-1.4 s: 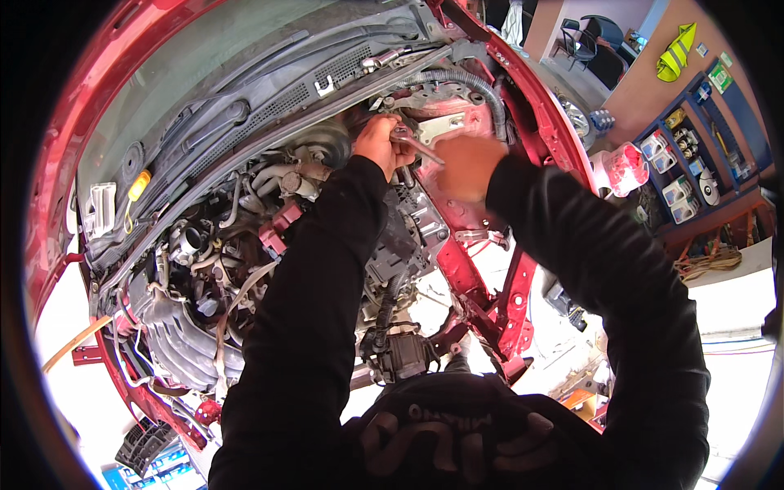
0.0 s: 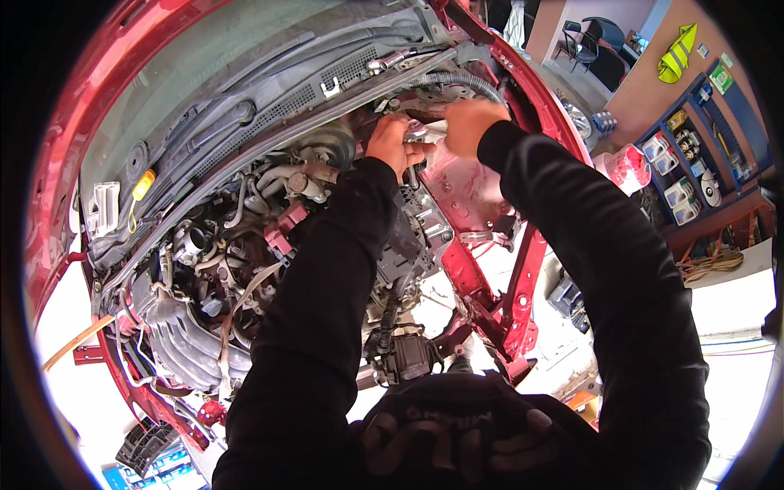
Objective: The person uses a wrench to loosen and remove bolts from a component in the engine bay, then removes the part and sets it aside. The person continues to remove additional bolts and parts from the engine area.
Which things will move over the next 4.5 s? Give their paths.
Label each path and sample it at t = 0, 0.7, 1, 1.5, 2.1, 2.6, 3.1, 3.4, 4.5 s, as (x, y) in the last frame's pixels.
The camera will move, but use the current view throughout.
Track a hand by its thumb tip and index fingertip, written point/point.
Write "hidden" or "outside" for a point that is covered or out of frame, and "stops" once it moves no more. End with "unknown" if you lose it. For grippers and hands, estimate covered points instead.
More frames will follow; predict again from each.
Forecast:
ratchet wrench with dark green handle: (441, 126) (446, 129) (451, 122) (436, 157) (440, 165) (461, 149) (425, 185) (458, 135) (456, 105)
left hand: (404, 119)/(408, 117) (399, 119)/(407, 118) (398, 119)/(405, 119) (395, 119)/(401, 118) (398, 120)/(405, 120) (411, 112)/(409, 116) (417, 119)/(414, 130) (402, 109)/(398, 115) (443, 129)/(427, 124)
right hand: (449, 139)/(457, 128) (465, 149)/(464, 127) (466, 156)/(469, 143) (461, 170)/(465, 159) (470, 178)/(465, 167) (477, 172)/(483, 175) (419, 215)/(425, 218) (483, 150)/(489, 152) (473, 112)/(475, 102)

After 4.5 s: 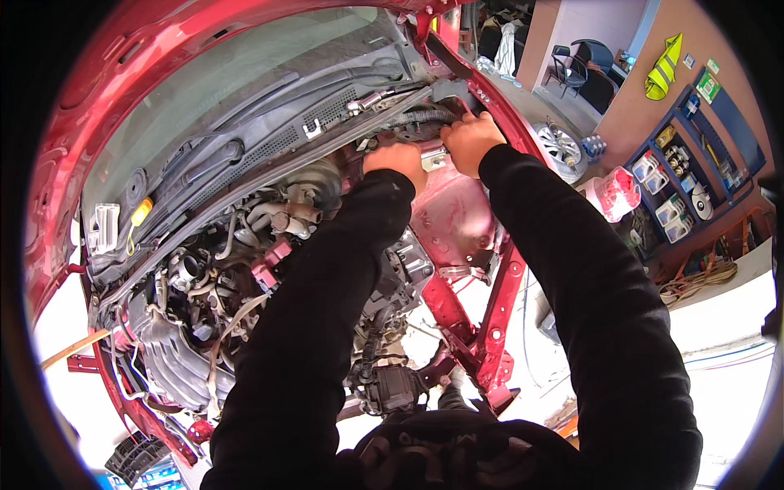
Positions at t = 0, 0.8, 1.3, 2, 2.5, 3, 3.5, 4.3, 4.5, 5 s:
ratchet wrench with dark green handle: (434, 142) (429, 174) (412, 134) (420, 139) (417, 135) (411, 152) (409, 172) (503, 207) (550, 406) outside
steel socket extension bar: hidden (388, 214) (392, 215) (396, 216) (395, 219) (392, 212) (391, 213) (412, 224) (459, 375) (410, 472)
short steel socket: hidden hidden hidden hidden hidden hidden hidden (388, 221) (405, 343) (394, 413)
left hand: (420, 166)/(405, 162) (410, 174)/(404, 163) (399, 150)/(387, 141) (395, 159)/(393, 149) (392, 151)/(394, 143) (394, 159)/(392, 150) (394, 173)/(387, 150) (393, 383)/(391, 376) (393, 388)/(411, 391) (388, 407)/(401, 420)
right hand: (451, 148)/(453, 139) (423, 183)/(453, 177) (419, 131)/(428, 115) (417, 152)/(433, 126) (409, 154)/(435, 126) (413, 159)/(446, 139) (399, 187)/(410, 158) (440, 236)/(465, 210) (489, 399)/(538, 392) outside

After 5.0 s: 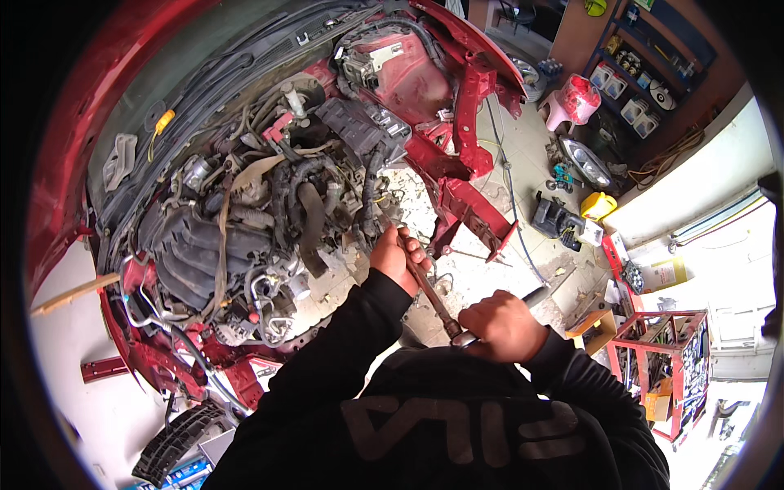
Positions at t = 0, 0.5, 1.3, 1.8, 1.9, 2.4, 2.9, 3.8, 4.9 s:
ratchet wrench with dark green handle: (502, 318) (570, 393) (560, 383) (539, 330) (539, 316) (547, 293) (552, 292) (518, 314) hidden
steel socket extension bar: (426, 287) (499, 367) (495, 353) (411, 247) (413, 262) (452, 316) (474, 316) (509, 315) (682, 386)
short steel socket: (398, 230) (478, 292) (469, 274) (399, 169) (434, 194) (487, 257) (490, 271) (524, 260) hidden
left hand: (391, 227)/(406, 234) (469, 295)/(491, 301) (467, 275)/(486, 287) (398, 179)/(413, 192) (430, 198)/(439, 212) (485, 267)/(489, 280) (491, 283)/(490, 283) (521, 267)/(521, 277) (491, 276)/(481, 290)
right hand: (468, 346)/(474, 327) (522, 425)/(527, 408) (520, 407)/(523, 393) (491, 346)/(501, 338) (490, 318)/(507, 308) (494, 303)/(511, 286) (499, 302)/(505, 265) (552, 329)/(556, 305) (677, 380)/(670, 378)

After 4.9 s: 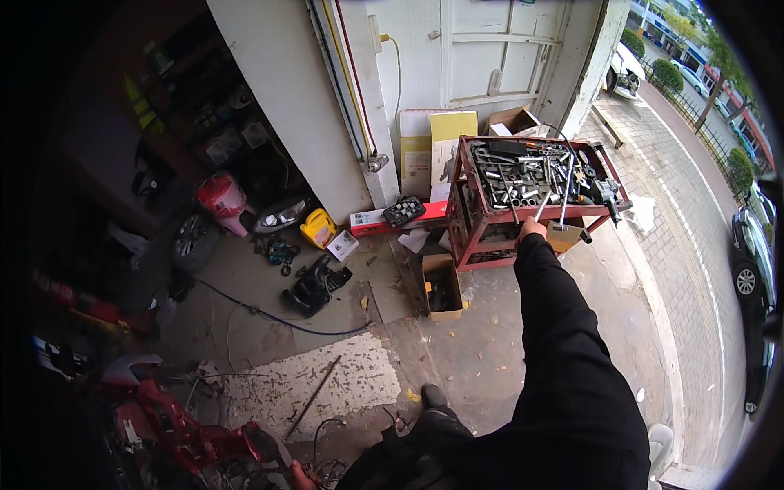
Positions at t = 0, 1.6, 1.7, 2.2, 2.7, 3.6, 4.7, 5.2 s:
ratchet wrench with dark green handle: hidden outside outside outside outside outside (207, 470) (213, 476)
black plastic fuse box: (176, 475) (176, 475) (176, 475) (146, 462) (150, 453) (152, 436) (175, 437) (178, 431)
engine control unit with metal bracket and harness: hidden outside outside outside (194, 473) (165, 404) (184, 403) (184, 403)
left hand: (287, 457)/(301, 463) outside outside outside outside outside (172, 468)/(182, 457) (182, 472)/(190, 460)
right hand: (530, 215)/(522, 226) outside/(237, 487) outside/(234, 486) (144, 473)/(149, 474) (153, 461)/(154, 458) (140, 416)/(143, 412) (160, 417)/(161, 416) (168, 417)/(170, 415)

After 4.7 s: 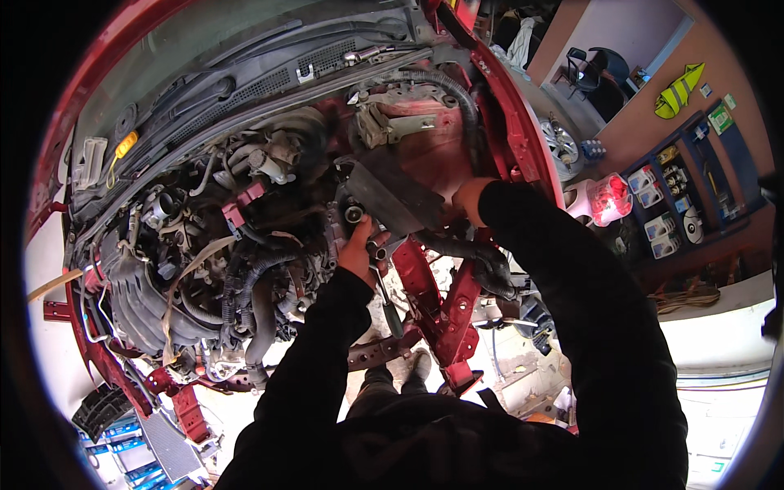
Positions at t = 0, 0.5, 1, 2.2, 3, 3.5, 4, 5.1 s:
short steel socket: (380, 254) (374, 271) (378, 243) hidden hidden (424, 237) (420, 229) hidden
black plastic fuse box: (394, 194) (402, 197) (403, 195) (455, 172) (447, 179) (444, 175) stops
left hand: (361, 216)/(376, 223) (358, 235)/(374, 238) (363, 208)/(373, 217) (430, 201)/(421, 188) (426, 223)/(411, 200) (424, 214)/(421, 193) (424, 207)/(420, 210) (431, 195)/(419, 201)
right hand: (464, 214)/(459, 209) (453, 217)/(452, 213) (457, 225)/(457, 219) (476, 156)/(478, 158) (465, 159)/(478, 170) (466, 154)/(475, 165) (460, 154)/(480, 162) (450, 175)/(481, 158)

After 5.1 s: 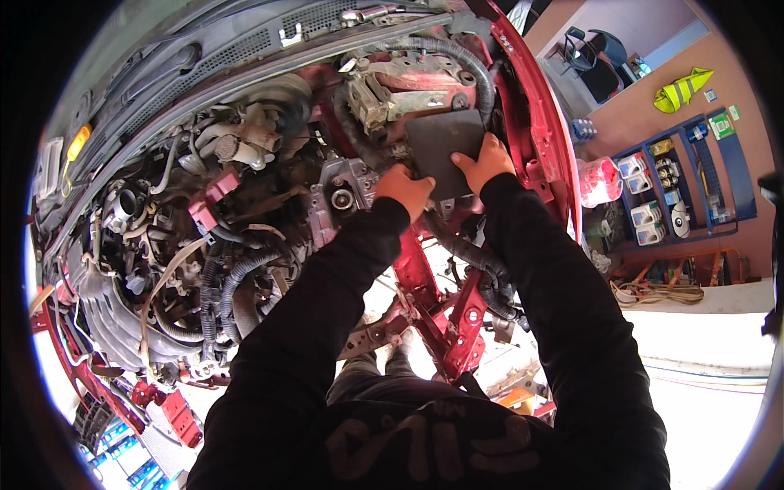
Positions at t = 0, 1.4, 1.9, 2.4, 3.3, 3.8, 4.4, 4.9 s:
ratchet wrench with dark green handle: hidden (361, 346) (379, 359) (373, 298) (347, 267) (350, 265) (348, 280) (358, 280)
left hand: (431, 180)/(416, 186) (341, 283)/(345, 284) (363, 311)/(361, 315) (369, 254)/(369, 253) (337, 223)/(339, 222) (330, 222)/(332, 225) (328, 226)/(332, 237) (345, 248)/(336, 267)
right hand: (453, 157)/(487, 140) (390, 345)/(382, 314) (385, 385)/(387, 351) (373, 319)/(382, 314) (357, 303)/(361, 293) (352, 304)/(365, 297) (359, 312)/(373, 302) (358, 300)/(368, 299)

